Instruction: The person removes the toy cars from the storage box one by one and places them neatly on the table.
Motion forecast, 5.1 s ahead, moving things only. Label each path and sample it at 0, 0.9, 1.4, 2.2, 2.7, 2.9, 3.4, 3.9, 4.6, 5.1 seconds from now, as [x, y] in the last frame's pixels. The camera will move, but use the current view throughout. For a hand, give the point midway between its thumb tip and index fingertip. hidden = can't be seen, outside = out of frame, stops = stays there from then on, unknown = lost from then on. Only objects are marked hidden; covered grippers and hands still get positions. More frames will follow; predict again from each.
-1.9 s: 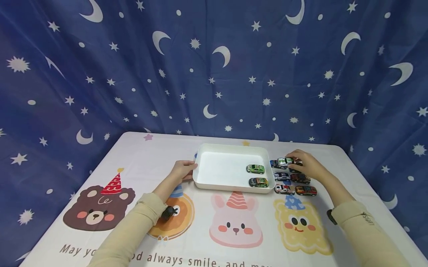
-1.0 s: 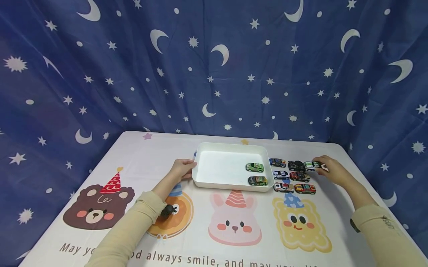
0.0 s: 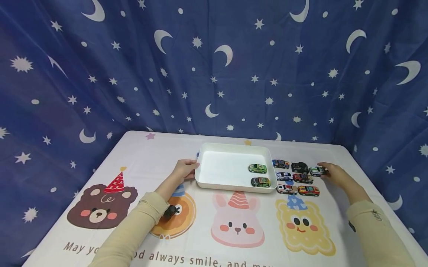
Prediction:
right hand: [319, 171] [317, 166] [306, 164] [272, 162] [258, 163] [255, 166] [255, 168] stops

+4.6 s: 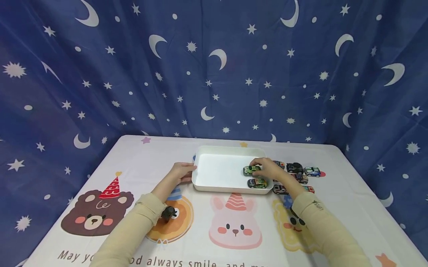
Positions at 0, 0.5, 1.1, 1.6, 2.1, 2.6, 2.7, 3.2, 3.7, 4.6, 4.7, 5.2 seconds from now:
lime green toy car: [252, 170] [254, 169] [264, 170] [279, 175] [300, 175] [316, 178] [317, 179] [320, 180] stops
right hand: [250, 171] [252, 170] [263, 171] [277, 175] [297, 176] [313, 179] [315, 180] [319, 181] [319, 182] [299, 175] [296, 174] [277, 169]

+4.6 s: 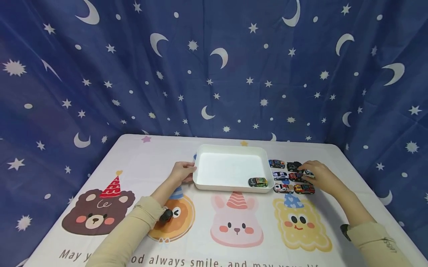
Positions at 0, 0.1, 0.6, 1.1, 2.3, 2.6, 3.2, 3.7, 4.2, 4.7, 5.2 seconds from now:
dark green and orange toy car: [257, 182] [257, 182] [257, 182] [257, 182] [258, 182] [257, 180] [257, 174] [263, 173] [272, 172] [294, 173] [306, 179]
right hand: [300, 174] [297, 173] [278, 168] [262, 171] [257, 183] [256, 181] [256, 177] [262, 173] [272, 173] [287, 175] [305, 180]

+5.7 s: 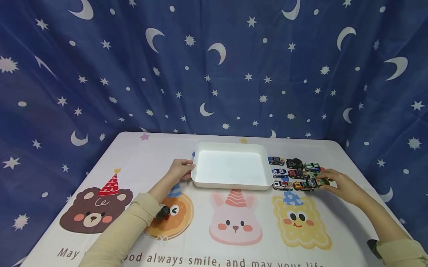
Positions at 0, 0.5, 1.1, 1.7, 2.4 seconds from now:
dark green and orange toy car: [318, 182] [326, 184] [325, 187] stops
right hand: [317, 184] [325, 187] [325, 189] [324, 189] [320, 184]

